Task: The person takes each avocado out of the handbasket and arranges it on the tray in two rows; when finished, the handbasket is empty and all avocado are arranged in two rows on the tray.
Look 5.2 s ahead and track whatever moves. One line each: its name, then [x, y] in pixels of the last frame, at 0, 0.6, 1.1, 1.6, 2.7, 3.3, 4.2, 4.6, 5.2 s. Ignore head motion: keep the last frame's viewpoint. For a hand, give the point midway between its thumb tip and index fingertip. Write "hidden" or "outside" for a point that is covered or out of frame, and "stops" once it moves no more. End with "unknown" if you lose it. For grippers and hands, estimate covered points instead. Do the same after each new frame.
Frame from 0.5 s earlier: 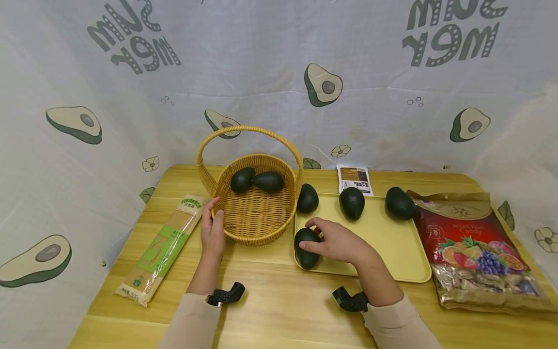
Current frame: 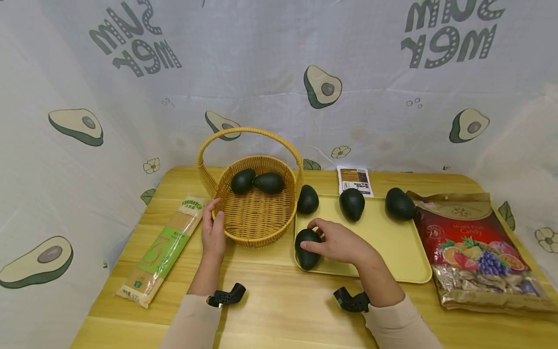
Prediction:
dark green avocado: [269, 182] [269, 182] [269, 182] [269, 182] [265, 184] [254, 201] [241, 203] [243, 207] [263, 216]
right hand: [314, 239] [315, 220] [288, 226] [266, 191] [266, 183] [261, 202] [247, 205] [249, 209] [270, 218]

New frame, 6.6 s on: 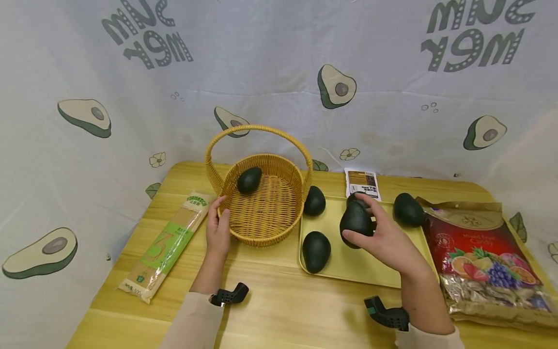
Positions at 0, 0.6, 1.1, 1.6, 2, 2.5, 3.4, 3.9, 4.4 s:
dark green avocado: [356, 226] [366, 234] [360, 246] [362, 252] [365, 255] [371, 261] stops
right hand: [361, 212] [370, 225] [362, 238] [363, 245] [367, 246] [370, 252] stops

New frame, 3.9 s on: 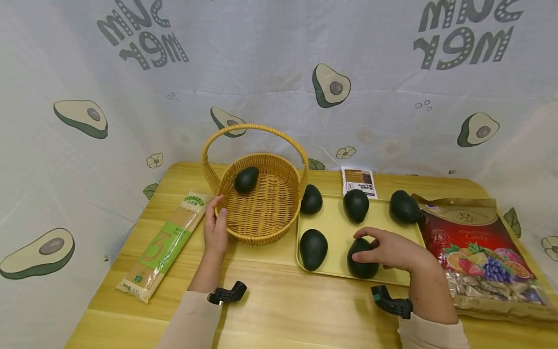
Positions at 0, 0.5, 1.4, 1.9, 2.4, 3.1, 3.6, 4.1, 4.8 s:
right hand: [365, 250] [365, 248] [371, 249] [374, 244] [373, 232] [313, 240] [267, 225] [241, 181] [245, 181]

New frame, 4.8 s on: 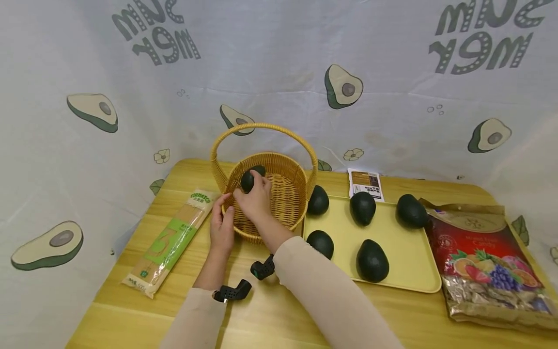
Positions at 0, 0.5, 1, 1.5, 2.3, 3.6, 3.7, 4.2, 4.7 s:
dark green avocado: [252, 178] [248, 179] [244, 184] [243, 186] [247, 176] [255, 182] [258, 184] [275, 202] [296, 207]
right hand: [253, 180] [252, 177] [248, 180] [249, 183] [253, 173] [260, 176] [262, 180] [277, 198] [298, 206]

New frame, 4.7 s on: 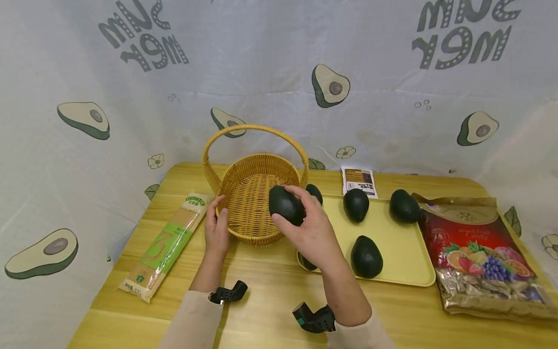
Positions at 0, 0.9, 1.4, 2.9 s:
dark green avocado: [287, 206] [311, 204] [355, 203] [421, 261]
right hand: [288, 204] [317, 191] [361, 191] [424, 250]

